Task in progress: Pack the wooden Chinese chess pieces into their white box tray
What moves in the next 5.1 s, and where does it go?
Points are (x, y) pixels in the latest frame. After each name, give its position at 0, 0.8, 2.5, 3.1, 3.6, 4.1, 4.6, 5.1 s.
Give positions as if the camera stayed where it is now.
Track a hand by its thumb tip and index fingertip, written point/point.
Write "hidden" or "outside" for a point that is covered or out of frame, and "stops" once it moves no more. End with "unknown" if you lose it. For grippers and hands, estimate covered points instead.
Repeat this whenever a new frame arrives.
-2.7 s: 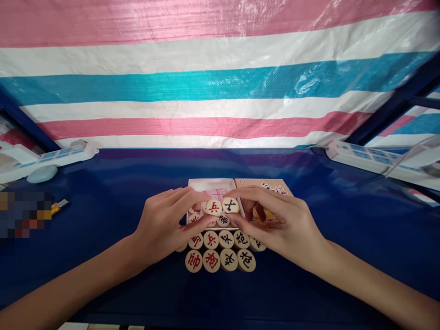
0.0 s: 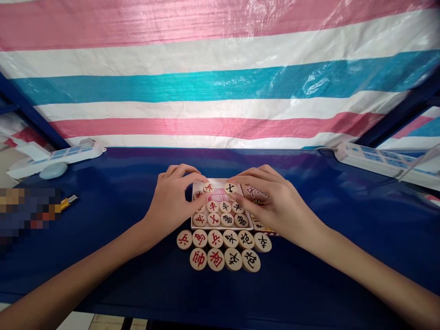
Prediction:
wooden chess piece with red 兵: (208, 189) (211, 197) stops
wooden chess piece with black 士: (230, 188) (224, 195) stops
wooden chess piece with red 帅: (198, 258) (198, 258) (198, 258) (205, 233) (211, 212) (216, 207) (218, 211) (218, 211)
wooden chess piece with black 炮: (251, 260) (251, 260) (251, 260) (250, 236) (249, 214) (234, 205) (233, 214) (234, 213)
right hand: (238, 195)/(230, 184) (245, 201)/(219, 189) unknown

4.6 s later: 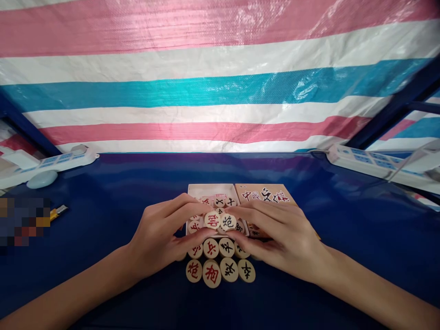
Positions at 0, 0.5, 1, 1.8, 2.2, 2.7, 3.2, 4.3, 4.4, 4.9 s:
wooden chess piece with red 帅: (212, 220) (213, 220) (210, 221) (211, 219) (211, 220) (211, 218) (209, 218) (193, 192) (194, 192) (194, 187)
wooden chess piece with black 炮: (228, 222) (230, 221) (226, 218) (228, 219) (227, 221) (228, 218) (228, 218) (227, 191) (228, 191) (228, 187)
left hand: (209, 228)/(213, 214) (209, 228)/(214, 212) (210, 232)/(210, 214) (211, 228)/(212, 211) (209, 230)/(211, 214) (210, 230)/(210, 210) (212, 231)/(210, 213) (191, 191)/(195, 179) (187, 188)/(193, 180) (184, 191)/(193, 191)
right hand: (236, 234)/(227, 213) (237, 232)/(229, 211) (236, 230)/(226, 210) (235, 231)/(227, 211) (235, 231)/(227, 213) (235, 230)/(229, 206) (236, 230)/(230, 208) (235, 195)/(230, 179) (236, 196)/(230, 181) (241, 201)/(228, 187)

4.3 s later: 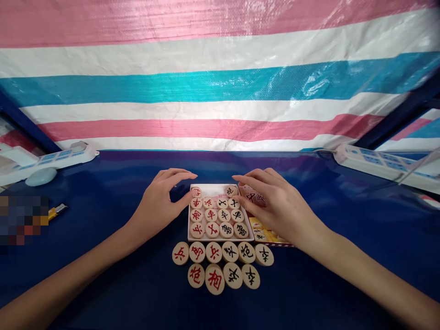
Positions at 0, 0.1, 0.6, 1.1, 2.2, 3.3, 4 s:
left hand: (194, 191)/(198, 179) (190, 188)/(196, 180) (187, 191)/(196, 191) (184, 190)/(198, 188) (189, 196)/(196, 194) (190, 198)/(201, 190) (190, 198)/(201, 191)
right hand: (240, 196)/(234, 180) (241, 198)/(234, 182) (246, 202)/(232, 187) (251, 205)/(235, 186) (249, 212)/(233, 193) (248, 215)/(233, 195) (252, 215)/(233, 197)

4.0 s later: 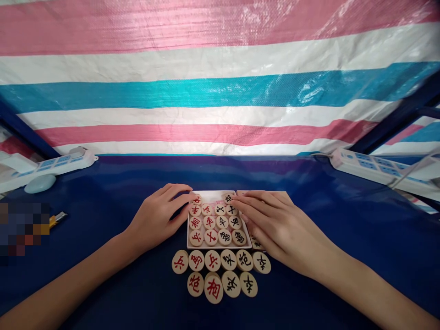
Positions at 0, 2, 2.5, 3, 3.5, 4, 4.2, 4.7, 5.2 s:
wooden chess piece with red 炮: (195, 284) (195, 284) (191, 279) (186, 272) (210, 214) (212, 219) (212, 218) (212, 222) (213, 224)
wooden chess piece with black 卒: (249, 284) (249, 284) (259, 291) (275, 302) (227, 215) (229, 226) (228, 225) stops

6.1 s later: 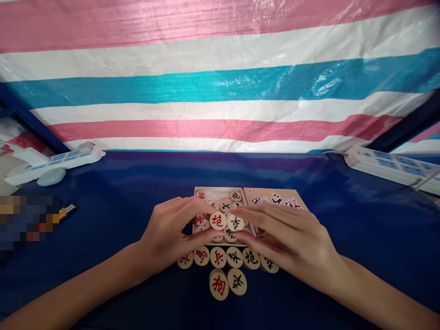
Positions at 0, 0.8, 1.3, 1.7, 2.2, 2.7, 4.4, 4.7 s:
wooden chess piece with red 炮: (218, 221) (213, 206) (211, 194) stops
wooden chess piece with black 卒: (235, 222) (238, 209) (234, 197) (229, 195) (225, 195) stops
left hand: (218, 231)/(215, 215) (212, 214)/(212, 202) (206, 195)/(211, 186) (202, 195)/(210, 193) (208, 209)/(222, 200) (211, 213)/(227, 203) unknown
right hand: (244, 235)/(235, 215) (245, 220)/(238, 202) (240, 203)/(233, 193) (235, 200)/(229, 192) (236, 204)/(227, 202) (238, 206)/(229, 206) (281, 222)/(268, 204) (326, 286)/(313, 264)

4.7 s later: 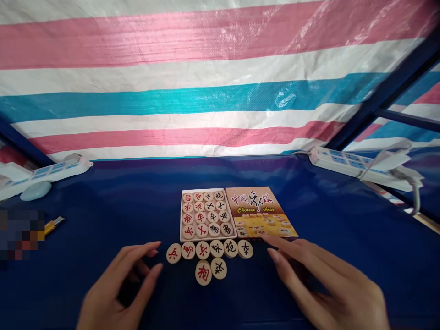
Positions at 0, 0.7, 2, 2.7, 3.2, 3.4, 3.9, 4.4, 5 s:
wooden chess piece with red 兵: (173, 253) (169, 251) (203, 230) (203, 229) (203, 236) (203, 234) (202, 231) (200, 226) (200, 225)
wooden chess piece with black 車: (245, 248) (247, 251) (219, 228) (218, 233) (219, 237) (218, 233) (217, 231) (216, 225) (214, 226)
left hand: (160, 270)/(154, 245) (170, 261)/(166, 244) (200, 239)/(198, 222) (202, 241)/(199, 224) (204, 248)/(201, 228) (205, 249)/(200, 227) (204, 243)/(199, 225) (203, 238)/(199, 222) (205, 236)/(200, 221)
right hand: (282, 260)/(273, 244) (249, 266)/(253, 243) (222, 242)/(221, 221) (220, 248)/(222, 228) (222, 253)/(222, 231) (222, 250)/(222, 231) (222, 244)/(219, 223) (223, 237)/(217, 215) (223, 235)/(212, 217)

